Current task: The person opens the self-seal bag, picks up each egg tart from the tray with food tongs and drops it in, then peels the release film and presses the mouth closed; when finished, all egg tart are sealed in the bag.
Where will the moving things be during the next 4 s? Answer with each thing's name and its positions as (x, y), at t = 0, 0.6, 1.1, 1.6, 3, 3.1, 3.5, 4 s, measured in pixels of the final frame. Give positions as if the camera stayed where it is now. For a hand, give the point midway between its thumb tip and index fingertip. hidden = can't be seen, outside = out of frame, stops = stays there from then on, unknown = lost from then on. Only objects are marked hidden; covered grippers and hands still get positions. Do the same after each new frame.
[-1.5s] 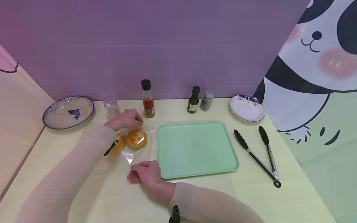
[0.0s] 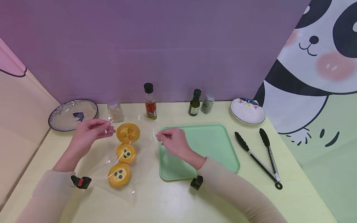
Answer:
clear self-seal bag of egg tarts: (125, 155) (128, 144) (128, 142) (126, 141) (125, 139) stops
left hand: (108, 125) (93, 123) (90, 124) (86, 125) (84, 117) (87, 115) (89, 114) (94, 112)
right hand: (152, 135) (152, 120) (151, 119) (149, 119) (146, 113) (147, 112) (147, 111) (142, 110)

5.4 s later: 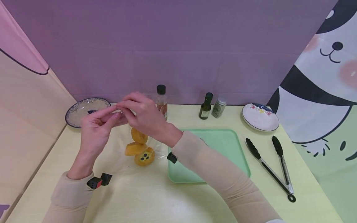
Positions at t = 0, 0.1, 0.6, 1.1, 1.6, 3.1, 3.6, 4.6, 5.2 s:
clear self-seal bag of egg tarts: (139, 139) (139, 139) (139, 140) (139, 139) (138, 140) (137, 138) (135, 134) (137, 134) (134, 133)
thin translucent release film strip: hidden hidden hidden hidden hidden (123, 102) (158, 91) (207, 96) (246, 106)
left hand: (117, 110) (118, 111) (118, 110) (117, 111) (116, 111) (115, 110) (108, 110) (103, 109) (105, 108)
right hand: (115, 109) (116, 108) (116, 106) (116, 106) (116, 105) (121, 97) (164, 77) (233, 78) (247, 88)

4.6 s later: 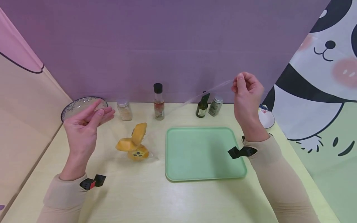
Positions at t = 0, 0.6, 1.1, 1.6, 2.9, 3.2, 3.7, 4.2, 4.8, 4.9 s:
thin translucent release film strip: (203, 94) (241, 103) (248, 129) (241, 139) (239, 141) stops
left hand: (100, 107) (101, 106) (104, 107) (108, 107) (107, 108) (108, 109) (109, 111) (108, 112) (94, 111) (94, 112)
right hand: (229, 76) (242, 86) (245, 118) (238, 125) (163, 105) (150, 101) (140, 98) (141, 100) (155, 107) (156, 107)

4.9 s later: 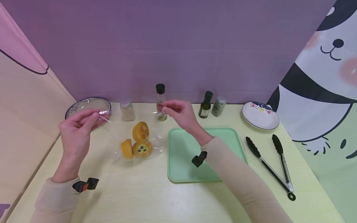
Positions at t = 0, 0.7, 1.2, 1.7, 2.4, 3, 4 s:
left hand: (97, 113) (94, 113) (94, 115) (98, 117) (99, 117) (104, 119) (107, 120)
right hand: (158, 108) (159, 109) (159, 110) (159, 111) (158, 109) (144, 118) (118, 125)

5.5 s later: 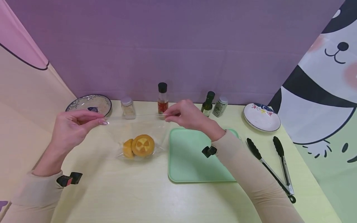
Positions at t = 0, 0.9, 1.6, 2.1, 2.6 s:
clear self-seal bag of egg tarts: (138, 138) (136, 144) (135, 159) (137, 155) (137, 155)
left hand: (99, 120) (96, 127) (107, 125) (116, 124) (117, 126)
right hand: (160, 120) (161, 132) (158, 129) (159, 126) (159, 124)

